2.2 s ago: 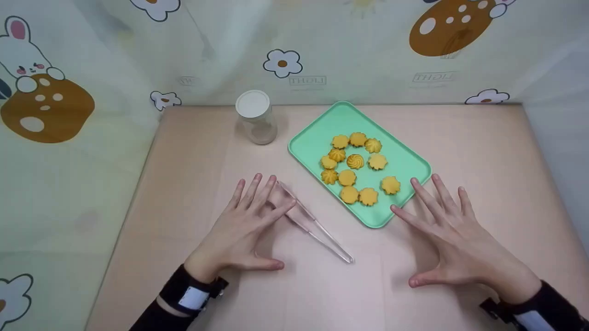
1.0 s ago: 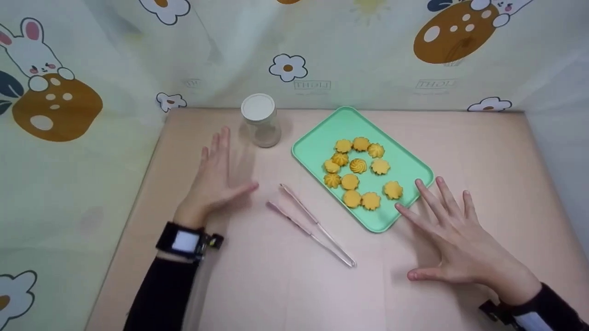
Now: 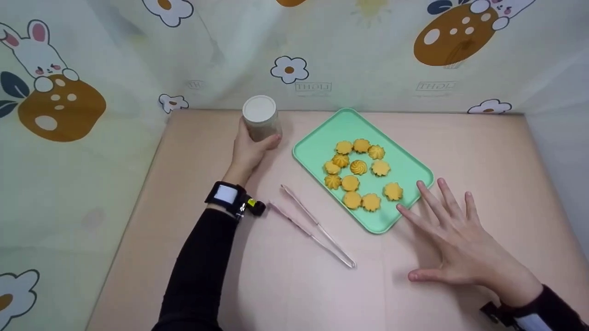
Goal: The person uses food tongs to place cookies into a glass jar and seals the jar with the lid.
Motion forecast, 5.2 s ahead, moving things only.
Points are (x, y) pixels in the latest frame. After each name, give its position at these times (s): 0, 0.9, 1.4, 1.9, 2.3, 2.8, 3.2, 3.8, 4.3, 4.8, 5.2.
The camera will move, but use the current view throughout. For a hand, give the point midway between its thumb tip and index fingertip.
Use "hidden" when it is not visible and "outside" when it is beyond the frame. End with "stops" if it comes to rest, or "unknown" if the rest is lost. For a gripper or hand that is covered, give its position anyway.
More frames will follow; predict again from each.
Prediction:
clear glass jar: (263, 127) (291, 168) (324, 189) (334, 197) (337, 201) (337, 204) (342, 215) (345, 217) (340, 208) (342, 209) (346, 218)
white round jar lid: (260, 109) (289, 145) (327, 177) (348, 191) (352, 195) (355, 198) (360, 206) (361, 209) (359, 206) (361, 206) (364, 212)
left hand: (260, 125) (291, 160) (320, 188) (337, 201) (338, 203) (341, 206) (346, 218) (351, 220) (343, 208) (344, 212) (348, 218)

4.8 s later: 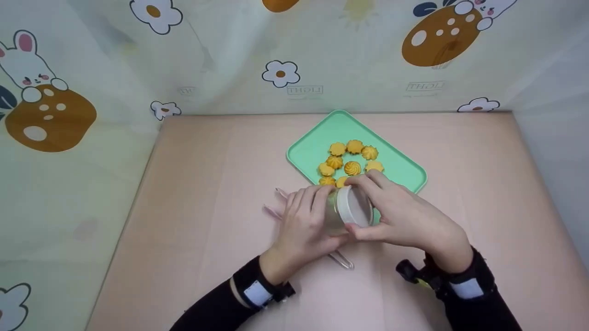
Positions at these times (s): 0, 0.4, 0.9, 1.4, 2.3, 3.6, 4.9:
clear glass jar: (337, 211) (341, 219) (341, 212) (335, 207) (333, 202) (332, 202) (261, 155)
white round jar lid: (355, 207) (358, 213) (357, 203) (354, 204) (409, 158) (438, 153) (440, 152)
pink-tipped food tongs: (337, 257) (337, 257) (337, 257) (337, 257) (337, 257) (337, 257) (307, 230)
left hand: (339, 213) (343, 219) (341, 215) (338, 209) (329, 205) (330, 203) (266, 159)
right hand: (342, 209) (349, 221) (344, 205) (345, 198) (396, 159) (433, 145) (297, 226)

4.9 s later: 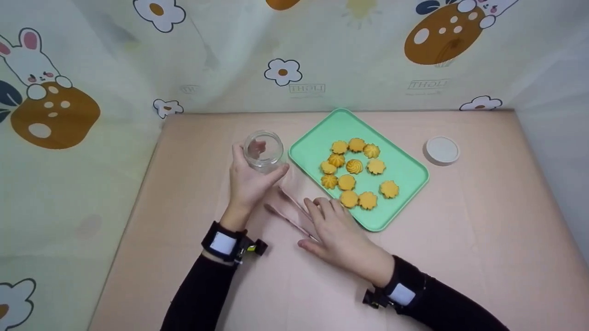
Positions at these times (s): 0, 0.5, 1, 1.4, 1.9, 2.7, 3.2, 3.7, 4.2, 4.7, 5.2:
clear glass jar: (263, 153) (264, 153) (268, 156) (291, 183) (310, 199) stops
pink-tipped food tongs: (310, 226) (309, 225) (340, 226) (408, 202) (417, 174) (425, 172) (419, 177) (414, 180) (416, 176) (382, 176) (360, 194)
flat-faced flower-shaped cookie: (375, 166) (375, 166) (375, 166) (375, 166) (375, 166) (375, 166) (375, 166) (376, 166) (378, 162) (337, 165) (314, 191)
left hand: (268, 157) (268, 158) (272, 160) (296, 185) (316, 204) stops
right hand: (299, 224) (303, 225) (333, 228) (395, 203) (398, 177) (408, 177) (402, 178) (398, 181) (401, 179) (373, 180) (351, 202)

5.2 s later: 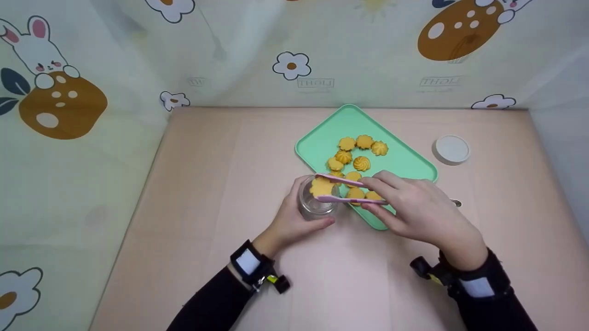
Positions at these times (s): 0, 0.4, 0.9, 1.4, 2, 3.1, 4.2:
pink-tipped food tongs: (370, 193) (368, 194) (368, 196) (372, 197) (399, 172) (404, 175) (402, 177)
flat-faced flower-shaped cookie: (321, 188) (320, 188) (319, 189) (320, 204) stops
right hand: (358, 200) (357, 201) (356, 199) (359, 199) (385, 174) (388, 172) (385, 177)

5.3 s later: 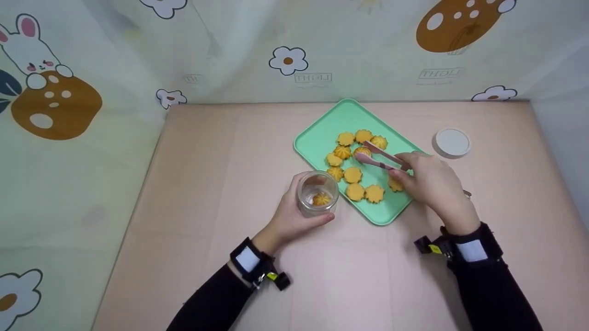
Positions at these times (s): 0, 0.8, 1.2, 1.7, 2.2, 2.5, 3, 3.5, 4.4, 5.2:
pink-tipped food tongs: (405, 168) (402, 164) (389, 183) (375, 196) (372, 197) (372, 197) (374, 197) (418, 157) stops
swirled golden cookie: (363, 153) (349, 144) (331, 169) (319, 188) (318, 190) (318, 190) (315, 200) stops
right hand: (389, 169) (389, 168) (373, 187) (359, 201) (357, 201) (357, 202) (357, 203) (400, 161) (405, 155) (406, 153)

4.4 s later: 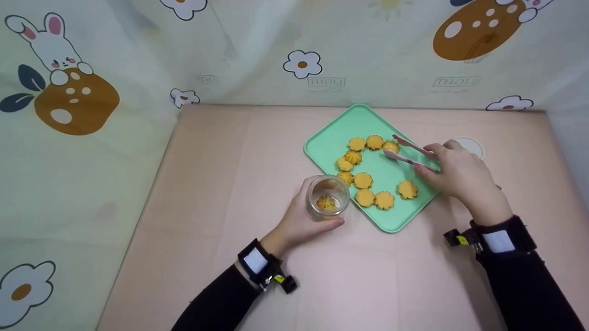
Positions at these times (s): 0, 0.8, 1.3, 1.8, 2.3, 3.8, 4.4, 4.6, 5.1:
pink-tipped food tongs: (431, 163) (430, 160) (433, 160) (438, 161) (442, 163) (416, 169) (414, 166) (413, 167) (417, 172)
ridged golden cookie: (391, 147) (389, 146) (388, 148) (391, 150) (394, 153) (367, 163) (366, 160) (366, 162) (368, 166)
right hand: (417, 162) (417, 160) (420, 161) (426, 161) (428, 164) (397, 171) (396, 166) (397, 169) (399, 175)

